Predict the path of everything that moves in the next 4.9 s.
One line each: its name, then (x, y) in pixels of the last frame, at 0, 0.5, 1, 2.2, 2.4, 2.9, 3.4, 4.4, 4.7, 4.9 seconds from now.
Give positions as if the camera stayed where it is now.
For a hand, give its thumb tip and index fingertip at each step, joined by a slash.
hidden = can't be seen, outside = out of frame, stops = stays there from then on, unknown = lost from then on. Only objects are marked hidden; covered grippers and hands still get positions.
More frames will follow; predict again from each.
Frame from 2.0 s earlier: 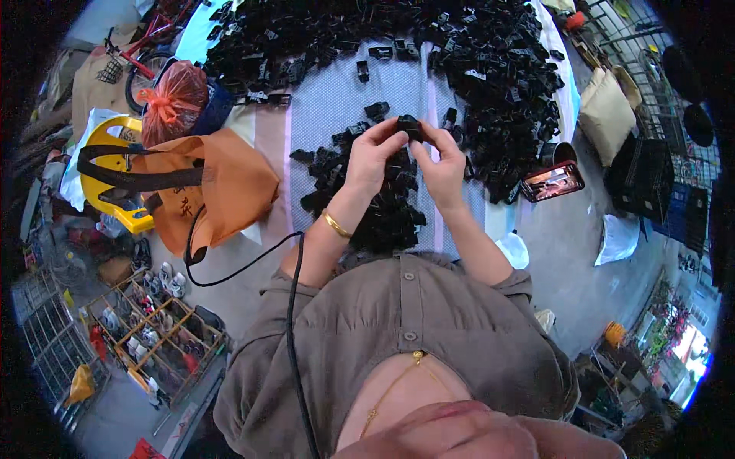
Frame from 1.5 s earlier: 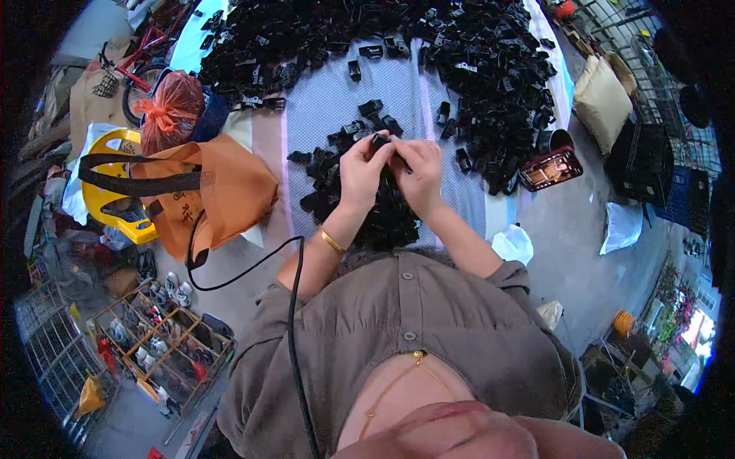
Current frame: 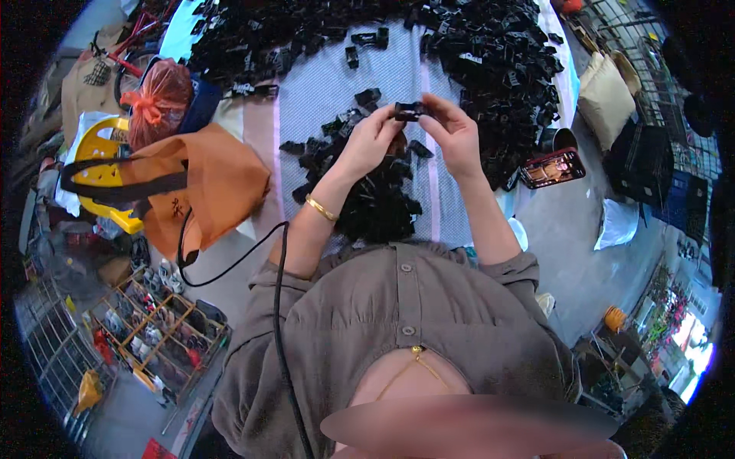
black plastic clip part: (415, 110) (401, 156) (401, 166) hidden hidden hidden hidden hidden hidden hidden
black plastic clip part: (401, 111) (393, 156) (389, 167) hidden hidden hidden hidden hidden hidden hidden
black plastic clip part: (351, 56) (351, 56) (351, 56) (351, 56) (351, 56) (371, 73) (396, 105) (398, 145) (390, 160) (396, 165)
black plastic clip part: hidden hidden hidden hidden hidden (438, 70) (409, 115) (406, 148) (396, 161) (402, 167)
left hand: (402, 128)/(402, 117) (397, 170)/(396, 142) (402, 187)/(392, 150) (362, 167)/(351, 144) (379, 123)/(368, 119) (378, 79)/(367, 66) (406, 121)/(399, 108) (403, 149)/(400, 133) (397, 162)/(392, 144) (394, 171)/(395, 152)
right hand: (422, 122)/(424, 96) (416, 159)/(402, 141) (411, 176)/(417, 145) (412, 93)/(418, 76) (424, 49)/(430, 37) (444, 81)/(447, 67) (418, 127)/(413, 111) (408, 164)/(412, 141) (398, 177)/(407, 154) (398, 183)/(405, 165)

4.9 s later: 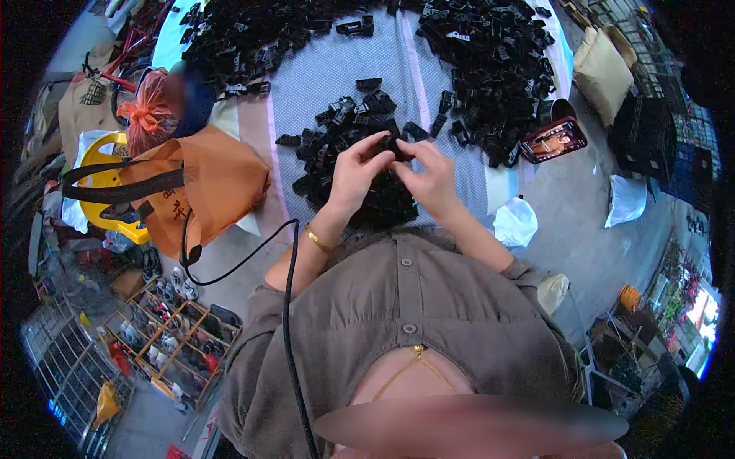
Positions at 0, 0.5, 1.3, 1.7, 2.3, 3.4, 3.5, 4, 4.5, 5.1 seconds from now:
black plastic clip part: hidden hidden hidden hidden (430, 112) (396, 132) (386, 132) hidden hidden hidden
black plastic clip part: hidden hidden hidden hidden (437, 59) (409, 138) (399, 138) hidden hidden hidden
black plastic clip part: hidden hidden hidden hidden hidden hidden hidden hidden (414, 60) (385, 97)
left hand: (390, 153)/(389, 134) (377, 155)/(374, 137) (353, 128)/(352, 119) (384, 117)/(381, 109) (430, 125)/(420, 108) (397, 141)/(394, 122) (396, 135)/(394, 120) (383, 158)/(374, 144) (425, 84)/(422, 73) (392, 110)/(384, 87)
right hand: (395, 165)/(400, 146) (420, 144)/(424, 123) (399, 149)/(387, 129) (440, 7)/outside (443, 65)/(442, 53) (411, 152)/(411, 135) (408, 151)/(407, 135) (434, 54)/(429, 38) (423, 63)/(424, 54) (409, 108)/(408, 94)

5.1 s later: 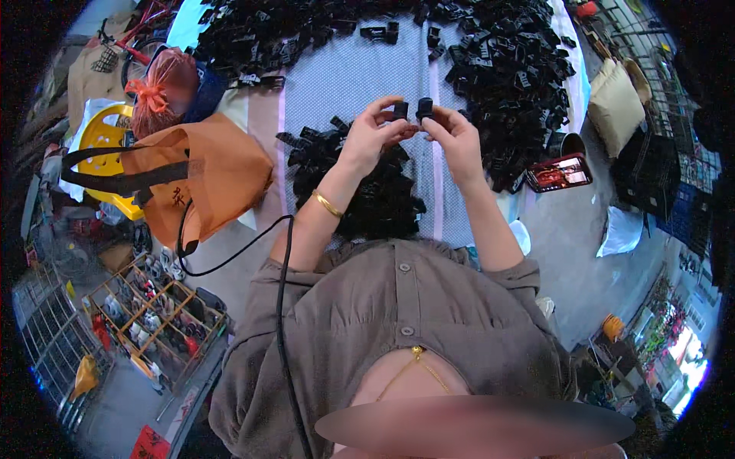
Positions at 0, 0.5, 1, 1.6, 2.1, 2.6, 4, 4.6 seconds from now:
black plastic clip part: (401, 110) (390, 130) hidden hidden hidden hidden hidden hidden
black plastic clip part: (425, 109) (409, 143) hidden hidden hidden hidden hidden hidden
black plastic clip part: (373, 33) (373, 33) (373, 33) (390, 41) (403, 121) (395, 163) (398, 149) (378, 139)
black plastic clip part: hidden hidden (457, 73) (454, 111) (417, 126) (401, 161) (407, 150) (384, 142)
left hand: (405, 125)/(401, 100) (403, 134)/(396, 114) (384, 137)/(380, 119) (395, 54)/(386, 40) (395, 95)/(404, 95) (399, 127)/(410, 142) (410, 164)/(404, 152) (393, 141)/(394, 133)
right hand: (423, 125)/(424, 110) (408, 151)/(412, 134) (455, 72)/(458, 59) (453, 121)/(458, 109) (417, 133)/(417, 112) (427, 162)/(407, 149) (414, 166)/(415, 143) (423, 122)/(422, 105)

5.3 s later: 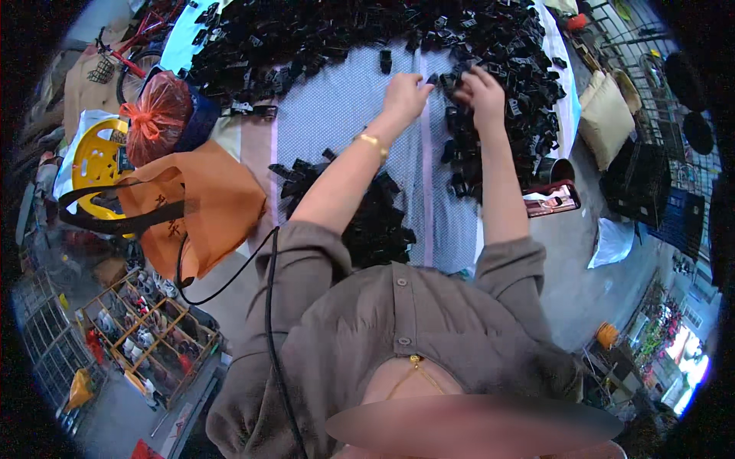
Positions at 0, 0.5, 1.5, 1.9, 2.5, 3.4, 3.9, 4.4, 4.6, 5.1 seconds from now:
black plastic clip part: (432, 80) (430, 128) (394, 161) (375, 155) hidden hidden hidden hidden hidden hidden
black plastic clip part: (462, 85) (444, 134) (405, 164) (385, 161) hidden hidden hidden hidden hidden hidden
bunch of black plastic clip parts: hidden hidden hidden hidden (383, 6) (410, 106) (412, 115) stops
black plastic clip part: hidden hidden hidden hidden hidden hidden (374, 104) (387, 97) (413, 128) (385, 173)
black plastic clip part: hidden hidden hidden hidden hidden hidden (432, 112) (435, 120) (424, 129) (397, 177)
left hand: (428, 88)/(418, 82) (430, 136)/(430, 122) (396, 177)/(394, 153) (383, 157)/(386, 149) (378, 150)/(373, 132) (378, 119)/(383, 94) (368, 106)/(372, 95) (384, 98)/(385, 89) (404, 128)/(406, 117) (373, 167)/(388, 160)
right hand: (462, 75)/(465, 66) (454, 145)/(449, 127) (411, 179)/(416, 158) (396, 169)/(394, 151) (360, 27)/outside (439, 115)/(444, 97) (437, 115)/(437, 105) (434, 128)/(439, 110) (425, 142)/(433, 119) (410, 190)/(405, 169)

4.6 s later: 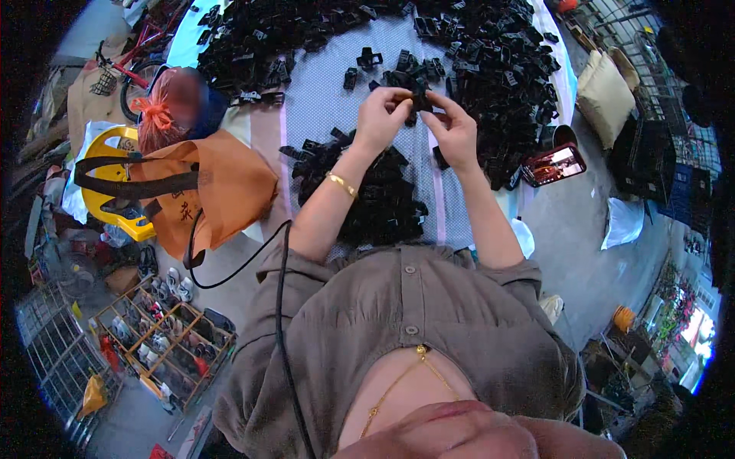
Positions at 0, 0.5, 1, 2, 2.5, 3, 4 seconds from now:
black plastic clip part: (413, 102) (390, 143) (393, 182) hidden hidden hidden hidden
black plastic clip part: (424, 102) (402, 146) (399, 185) hidden hidden hidden hidden
black plastic clip part: (350, 79) (350, 79) (350, 79) (355, 75) (379, 113) (383, 169) hidden
black plastic clip part: hidden hidden hidden hidden (392, 114) (392, 167) hidden
left hand: (404, 103)/(406, 93) (378, 138)/(392, 132) (389, 180)/(399, 188) (359, 77)/(346, 71) (368, 113)/(377, 106) (395, 180)/(399, 165) (379, 100)/(367, 99)
right hand: (426, 114)/(432, 92) (416, 157)/(409, 136) (412, 189)/(396, 173) (400, 88)/(400, 87) (404, 120)/(400, 107) (413, 171)/(394, 166) (411, 67)/(427, 58)

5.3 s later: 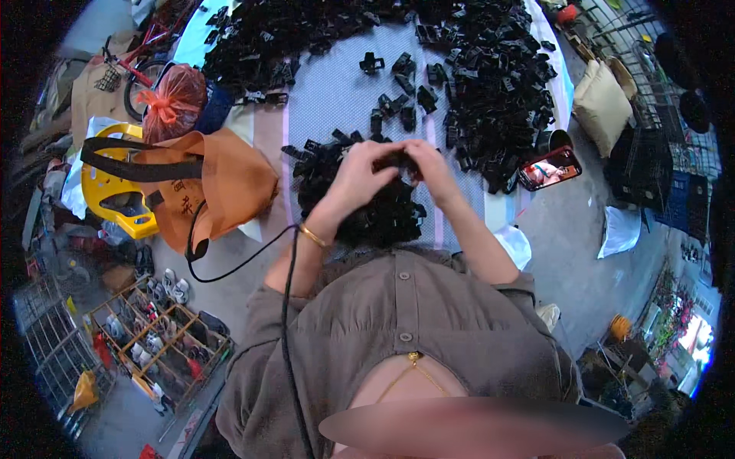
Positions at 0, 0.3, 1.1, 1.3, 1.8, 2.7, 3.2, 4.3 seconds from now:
black plastic clip part: hidden hidden (383, 76) (393, 109) (387, 139) (377, 162) hidden hidden
black plastic clip part: hidden hidden (432, 131) (420, 126) (395, 141) (384, 165) hidden hidden
black plastic clip part: hidden hidden hidden hidden hidden hidden (379, 111) (390, 144)
black plastic clip part: hidden hidden hidden hidden hidden hidden (398, 104) (403, 150)
left hand: (388, 162)/(388, 140) (394, 169)/(387, 141) (389, 88)/(376, 75) (407, 126)/(396, 102) (383, 149)/(381, 132) (371, 149)/(372, 140) (390, 119)/(375, 113) (395, 147)/(392, 134)
right hand: (407, 154)/(403, 145) (420, 145)/(423, 152) (437, 124)/(426, 118) (428, 126)/(418, 117) (401, 153)/(404, 133) (386, 168)/(390, 141) (407, 103)/(402, 96) (403, 162)/(406, 143)

